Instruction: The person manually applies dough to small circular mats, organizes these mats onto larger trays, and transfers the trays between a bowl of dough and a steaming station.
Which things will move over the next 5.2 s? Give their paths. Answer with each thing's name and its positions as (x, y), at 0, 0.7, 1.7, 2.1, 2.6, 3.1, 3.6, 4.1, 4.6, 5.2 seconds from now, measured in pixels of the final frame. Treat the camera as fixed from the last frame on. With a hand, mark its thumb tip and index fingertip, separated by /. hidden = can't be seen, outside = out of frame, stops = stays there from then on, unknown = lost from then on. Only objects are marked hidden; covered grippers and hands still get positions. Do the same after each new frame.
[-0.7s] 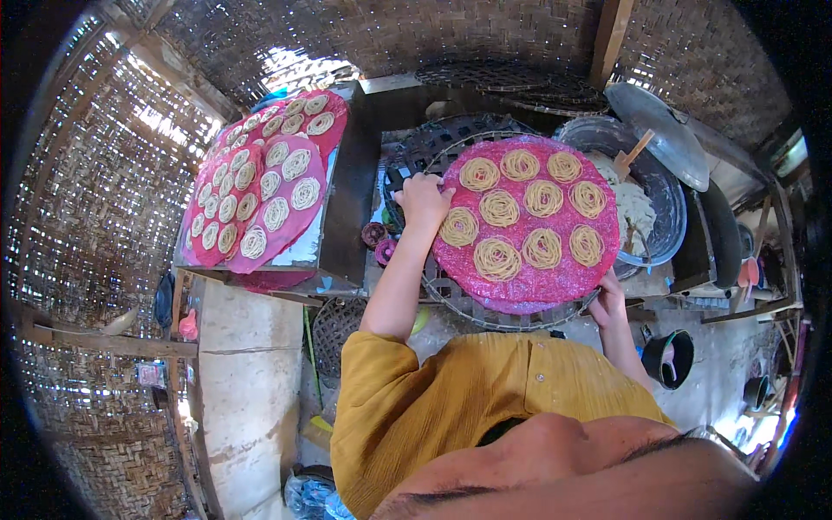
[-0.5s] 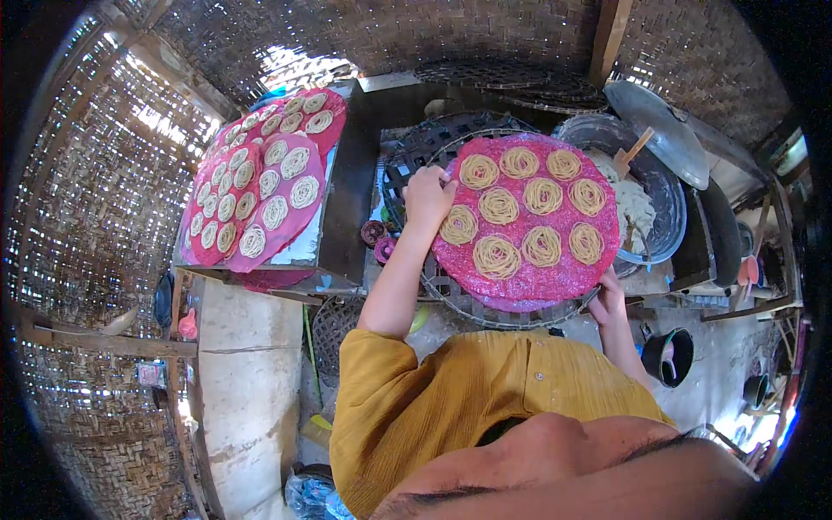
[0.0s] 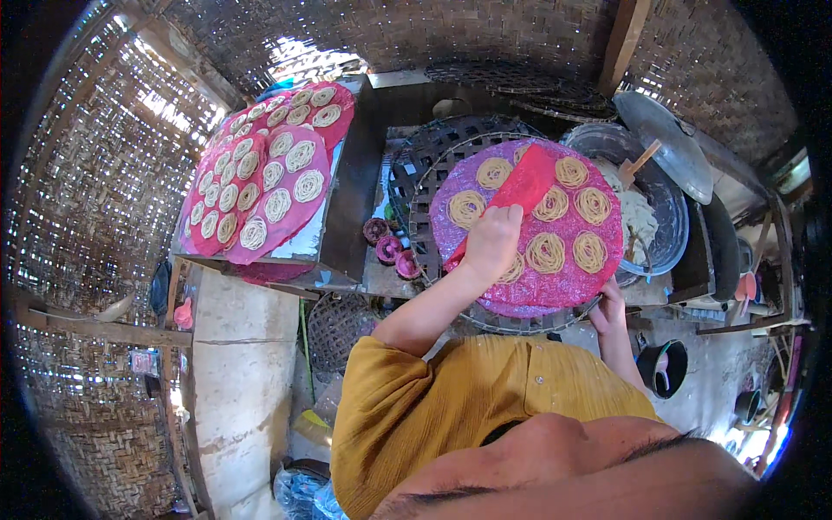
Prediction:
round woven bamboo lattice tray: (510, 234) (546, 238) hidden (686, 504) (625, 377) (589, 300) hidden hidden hidden hidden
pink-red mesh mat with yellow dough coils: (546, 221) (565, 228) hidden hidden hidden hidden hidden hidden hidden hidden
purple mesh mat with yellow dough coils: (517, 229) (560, 238) hidden hidden hidden hidden hidden hidden hidden hidden
red mesh mat with white dough coils: (225, 192) (225, 192) (225, 192) (225, 192) (225, 192) (225, 192) (225, 192) (225, 192) (225, 192) (200, 201)
left hand: (519, 223)/(514, 222) (353, 175)/(343, 158) (647, 290)/(651, 282) (639, 341)/(645, 336) (536, 365)/(537, 361) (311, 394)/(305, 388) (307, 342)/(296, 334) (224, 283)/(215, 281) (209, 247)/(204, 248) (211, 244)/(203, 240)
right hand: (598, 282)/(599, 257) (608, 326)/(625, 297) unknown

